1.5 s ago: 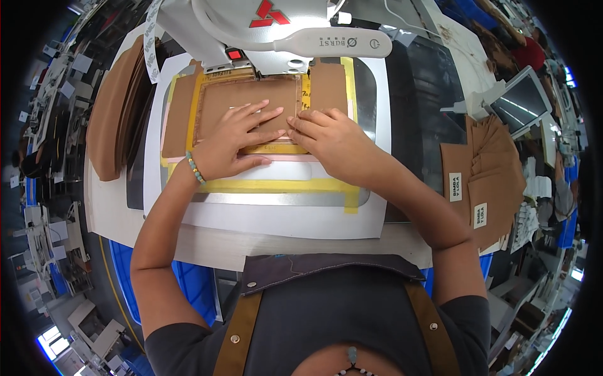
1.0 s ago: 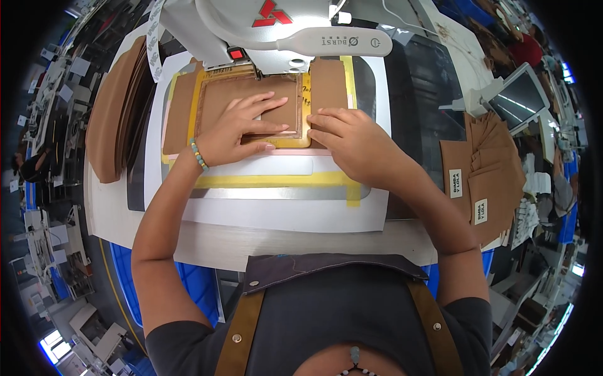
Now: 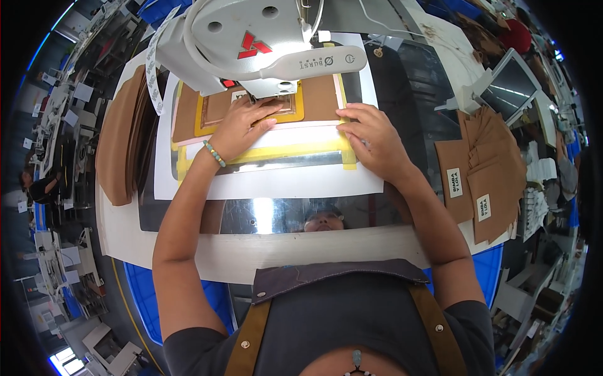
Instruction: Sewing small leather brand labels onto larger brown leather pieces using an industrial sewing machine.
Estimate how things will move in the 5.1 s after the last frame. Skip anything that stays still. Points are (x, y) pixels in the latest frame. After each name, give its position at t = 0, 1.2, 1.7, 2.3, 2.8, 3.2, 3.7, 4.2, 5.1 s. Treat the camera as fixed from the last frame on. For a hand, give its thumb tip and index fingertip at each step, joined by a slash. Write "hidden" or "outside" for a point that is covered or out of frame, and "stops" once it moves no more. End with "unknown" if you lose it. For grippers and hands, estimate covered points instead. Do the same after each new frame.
large brown leather panel with labeled patch: (256, 100) (261, 103) (310, 91) (319, 87) (127, 143) (152, 277) (177, 292) (184, 285) hidden
small white strip: hidden hidden hidden hidden (297, 116) (308, 115) (322, 114) (356, 92) (299, 95)
left hand: (273, 122)/(279, 105) (188, 113)/(183, 102) (231, 99)/(222, 96) (235, 90)/(235, 92) (96, 190)/(93, 186) (167, 316)/(155, 307) (153, 300)/(143, 288) (194, 322)/(190, 318) (275, 150)/(263, 119)
right hand: (351, 135)/(341, 129) (277, 148)/(268, 143) (311, 144)/(311, 142) (330, 133)/(329, 133) (329, 122)/(330, 119) (332, 106)/(335, 107) (346, 105)/(337, 107) (387, 88)/(377, 84) (317, 93)/(317, 92)

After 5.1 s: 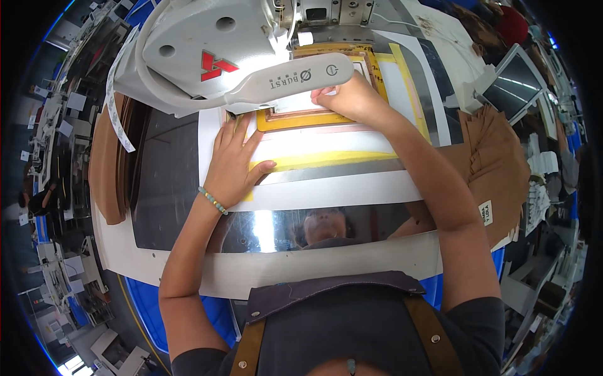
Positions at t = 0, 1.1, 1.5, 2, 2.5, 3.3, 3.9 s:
left hand: (274, 162)/(260, 128) (277, 154)/(262, 124) (277, 152)/(263, 122) (278, 150)/(263, 119) (117, 145)/(108, 138) (130, 137)/(124, 135) (125, 135)/(124, 134)
right hand: (315, 99)/(315, 97) (365, 102)/(362, 103) (364, 94)/(367, 98) (395, 116)/(379, 110) (415, 279)/(410, 274) (410, 245)/(407, 243) (411, 247)/(408, 246)

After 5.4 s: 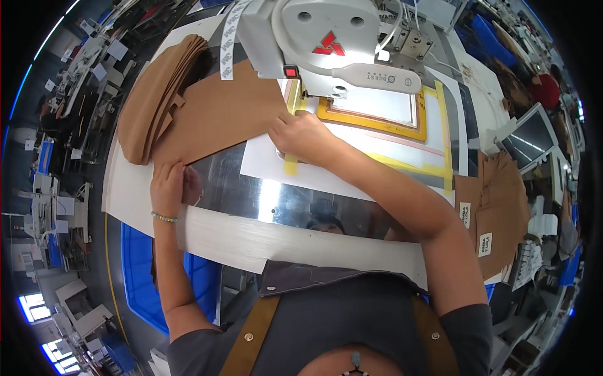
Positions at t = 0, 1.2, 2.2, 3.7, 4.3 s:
large brown leather panel: (222, 114) (384, 105) (377, 106) stops
small brown patch with brand label: (497, 230) (497, 230) (497, 230) (490, 236) (428, 110)
left hand: (181, 167)/(182, 163) (288, 121)/(298, 111) (289, 142)/(292, 117) (269, 131)/(276, 108) (280, 126)/(284, 99)
right hand: (284, 139)/(284, 134) (442, 157)/(441, 153) (429, 171)/(438, 147) (488, 242)/(490, 245) (437, 117)/(431, 100)

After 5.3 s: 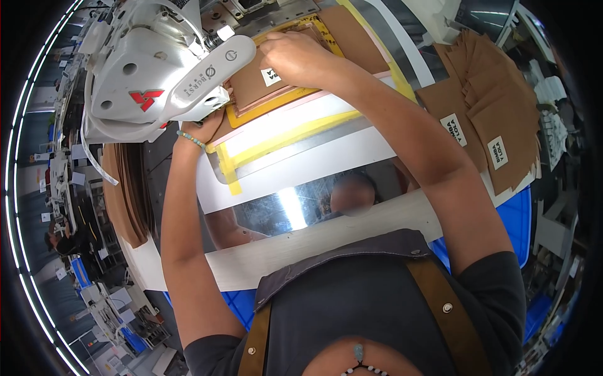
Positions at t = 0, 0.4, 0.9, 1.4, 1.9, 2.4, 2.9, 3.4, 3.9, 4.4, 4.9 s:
large brown leather panel: (297, 68) (297, 68) (297, 68) (297, 68) (297, 68) (297, 68) (297, 68) (296, 105) (296, 108) (292, 108) (283, 114)
small brown patch with brand label: (278, 66) (277, 68) (278, 69) (280, 62) (278, 61) (281, 76) (291, 101) (294, 107) (295, 109) (292, 110) (284, 114)
left hand: (225, 95)/(225, 82) (219, 98)/(219, 85) (222, 101)/(223, 86) (226, 102)/(225, 83) (224, 98)/(223, 81) (210, 107)/(210, 96) (207, 140)/(211, 131) (260, 141)/(264, 120) (271, 141)/(270, 113) (278, 138)/(273, 111) (291, 134)/(284, 108)
right hand: (280, 65)/(266, 67) (270, 74)/(255, 75) (263, 94)/(245, 105) (261, 90)/(244, 101) (259, 95)/(245, 103) (257, 87)/(242, 87) (268, 103)/(251, 109) (335, 95)/(316, 91) (355, 94)/(331, 79) (350, 91)/(327, 77) (341, 94)/(322, 82)

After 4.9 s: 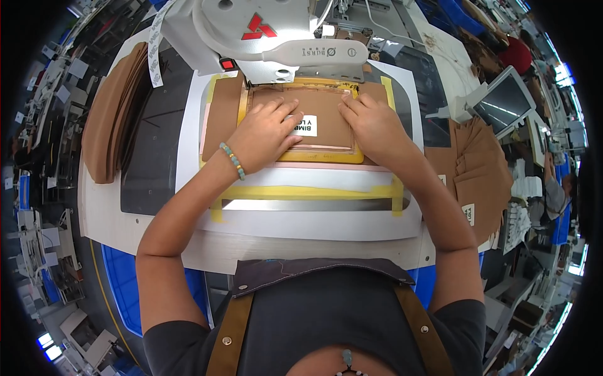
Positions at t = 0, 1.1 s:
large brown leather panel: (301, 118) (258, 120)
small brown patch with brand label: (301, 118) (257, 119)
left hand: (297, 138)/(301, 114) (291, 127)/(300, 108)
right hand: (354, 124)/(344, 107) (336, 136)/(322, 121)

